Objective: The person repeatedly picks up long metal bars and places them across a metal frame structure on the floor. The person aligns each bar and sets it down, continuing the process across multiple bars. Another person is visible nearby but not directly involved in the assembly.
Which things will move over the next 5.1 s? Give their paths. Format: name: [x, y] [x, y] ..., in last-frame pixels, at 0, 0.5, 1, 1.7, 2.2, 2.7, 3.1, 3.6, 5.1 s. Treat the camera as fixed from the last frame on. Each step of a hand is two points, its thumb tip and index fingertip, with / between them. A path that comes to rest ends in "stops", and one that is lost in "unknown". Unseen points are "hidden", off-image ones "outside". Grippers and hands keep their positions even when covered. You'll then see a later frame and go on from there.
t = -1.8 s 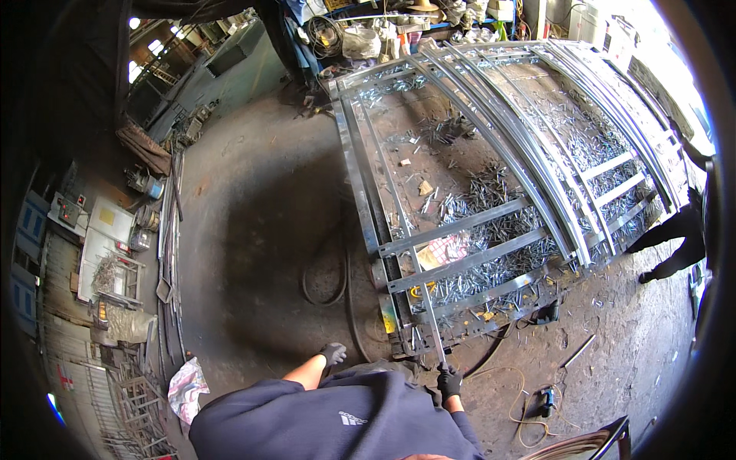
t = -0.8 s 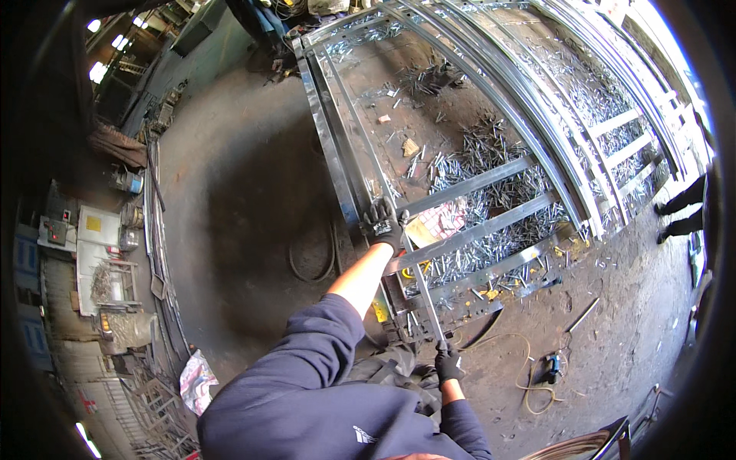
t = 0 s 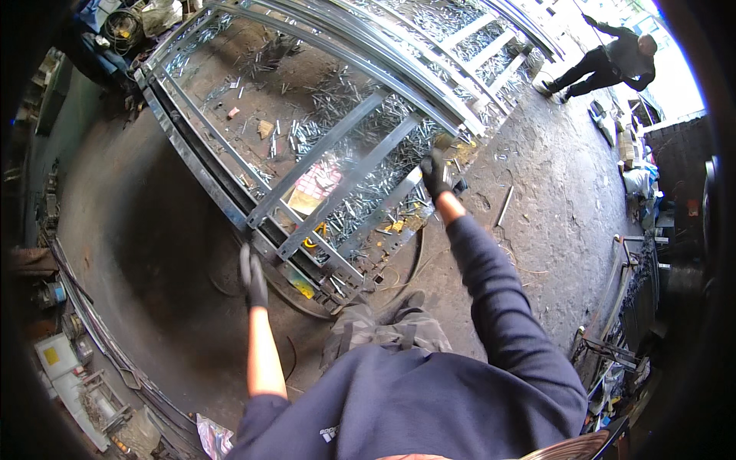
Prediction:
long thin steel bar: hidden [336, 60] [340, 111] [410, 257] [416, 282] [421, 286] [432, 288] [361, 223] [266, 131]
left hand: [254, 259]/[246, 246] [363, 341]/[362, 338] [335, 372]/[342, 376] [393, 245]/[402, 247] [358, 228]/[365, 233] [368, 237]/[374, 239] [383, 271]/[381, 270] [362, 306]/[357, 307] [303, 318]/[305, 319]
right hand: [422, 165]/[427, 152] [419, 145]/[420, 131] [445, 234]/[442, 231] [493, 356]/[491, 352] [509, 374]/[510, 380] [504, 372]/[506, 377] [492, 347]/[492, 351] [443, 310]/[440, 306] [376, 237]/[378, 240]

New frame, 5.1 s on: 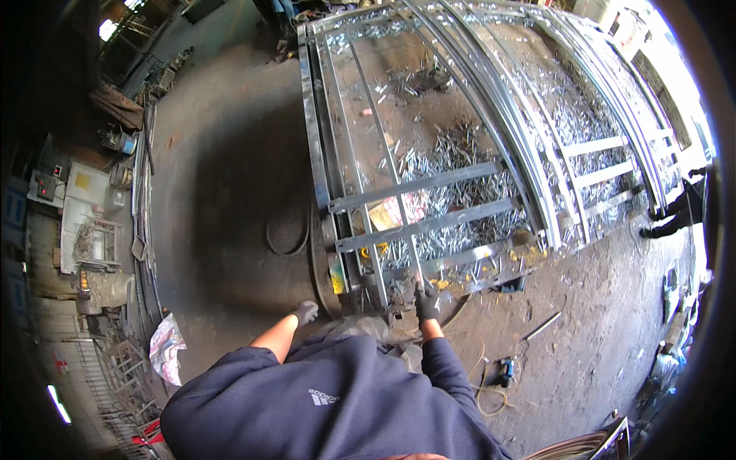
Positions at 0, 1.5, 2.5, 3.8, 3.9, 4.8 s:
long thin steel bar: hidden hidden [482, 237] [458, 324] [457, 324] [449, 291]
left hand: [319, 305]/[320, 308] [319, 316]/[319, 317] [395, 318]/[397, 320] [456, 278]/[458, 283] [457, 274]/[458, 280] [421, 278]/[426, 282]
right hand: [420, 282]/[420, 286] [466, 254]/[469, 253] [483, 387]/[479, 386] [467, 449]/[464, 448] [467, 444]/[464, 444] [467, 406]/[463, 410]

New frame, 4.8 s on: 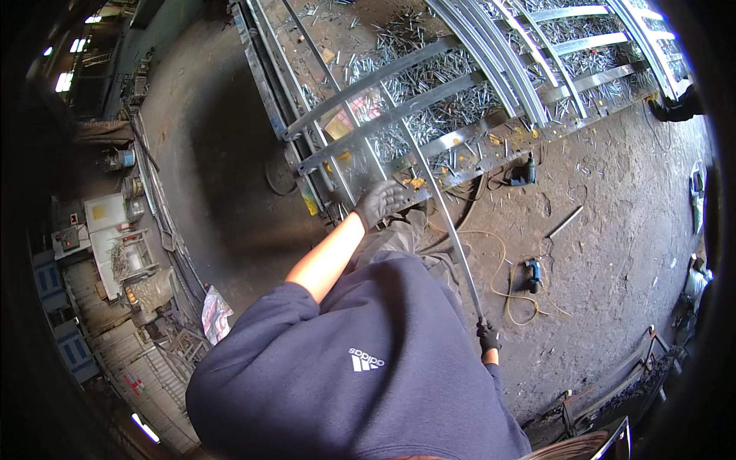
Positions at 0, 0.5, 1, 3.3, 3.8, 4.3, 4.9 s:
long thin steel bar: [435, 190] [407, 121] [387, 88] [354, 59] stops
long thin steel bar: hidden hidden hidden [417, 22] [478, 101] [510, 191] [483, 214]
left hand: [388, 181]/[397, 183] [359, 190]/[368, 191] [365, 201]/[373, 201] [364, 204]/[370, 204] [459, 218]/[465, 221] [502, 201]/[504, 210] [464, 157]/[469, 162]
right hand: [481, 319]/[477, 323] [453, 234]/[458, 229] [463, 264]/[463, 263] [466, 118]/[463, 115] [509, 220]/[503, 218] [532, 342]/[528, 347] [520, 365]/[517, 370]

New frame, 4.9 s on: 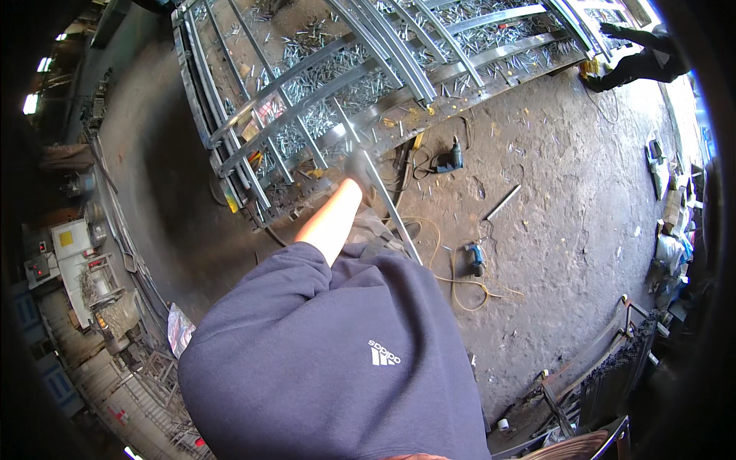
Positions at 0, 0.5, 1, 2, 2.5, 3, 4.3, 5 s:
long thin steel bar: [383, 193] [385, 193] [380, 177] [323, 82] [306, 55] [311, 58] [294, 58] [294, 58]
long thin steel bar: hidden hidden hidden hidden hidden hidden [408, 149] [411, 173]
left hand: [361, 143]/[366, 147] [360, 147]/[364, 150] [343, 148]/[350, 151] [314, 140]/[325, 143] [297, 145]/[308, 144] [294, 136]/[301, 136] [408, 147]/[416, 158] [392, 131]/[396, 132]
right hand: [455, 343]/[455, 350] [450, 324]/[446, 327] [445, 296]/[443, 301] [390, 149]/[391, 142] [385, 184]/[381, 190] [360, 142]/[365, 139] [487, 321]/[486, 323] [486, 339]/[484, 348]

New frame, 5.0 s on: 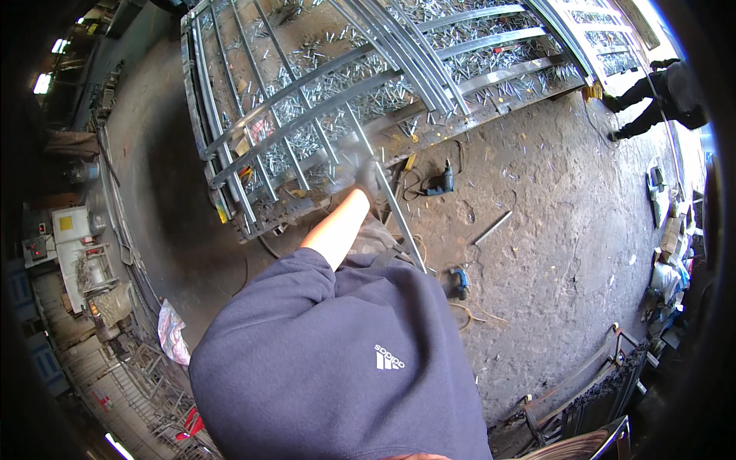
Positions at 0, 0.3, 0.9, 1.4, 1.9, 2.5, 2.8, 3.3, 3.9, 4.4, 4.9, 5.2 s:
long thin steel bar: [391, 199] [394, 199] [400, 205] [388, 183] [338, 84] [321, 53] [317, 46] [314, 42] [321, 63] stops
long thin steel bar: hidden hidden hidden hidden hidden hidden hidden hidden [341, 11] [345, 21] [426, 143] [442, 174]
left hand: [375, 157]/[379, 158] [378, 156]/[381, 157] [375, 171]/[379, 174] [333, 187]/[339, 190] [321, 150]/[327, 155] [297, 143]/[307, 145] [294, 143]/[304, 144] [297, 141]/[306, 144] [284, 164]/[292, 164] [308, 176]/[314, 177] [430, 168]/[436, 177] [439, 160]/[450, 174]
right hand: [457, 364]/[455, 372] [460, 363]/[458, 372] [456, 345]/[454, 350] [448, 315]/[446, 323] [390, 162]/[392, 155] [390, 182]/[386, 183] [390, 181]/[387, 185] [375, 160]/[379, 166] [415, 74]/[416, 74] [400, 102]/[401, 105] [503, 316]/[501, 318] [490, 327]/[487, 330]

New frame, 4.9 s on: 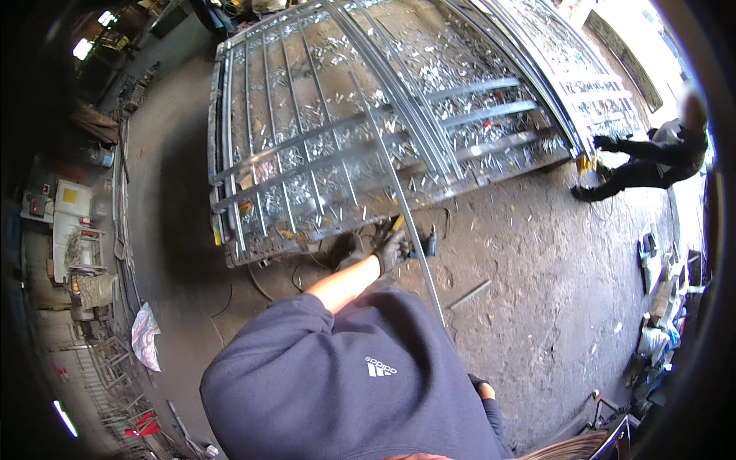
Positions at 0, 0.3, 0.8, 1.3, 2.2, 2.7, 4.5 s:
long thin steel bar: [404, 207] [415, 236] [402, 244] [399, 250] [396, 246] [395, 234] [361, 122]
left hand: [403, 229]/[409, 239] [413, 224]/[422, 237] [396, 213]/[401, 220] [392, 214]/[397, 221] [388, 213]/[393, 218] [354, 208]/[360, 216] [325, 217]/[332, 220]
right hand: [460, 374]/[459, 376] [448, 385]/[446, 388] [437, 405]/[434, 406] [438, 405]/[435, 409] [430, 408]/[427, 408] [434, 359]/[430, 362] [409, 228]/[407, 231]

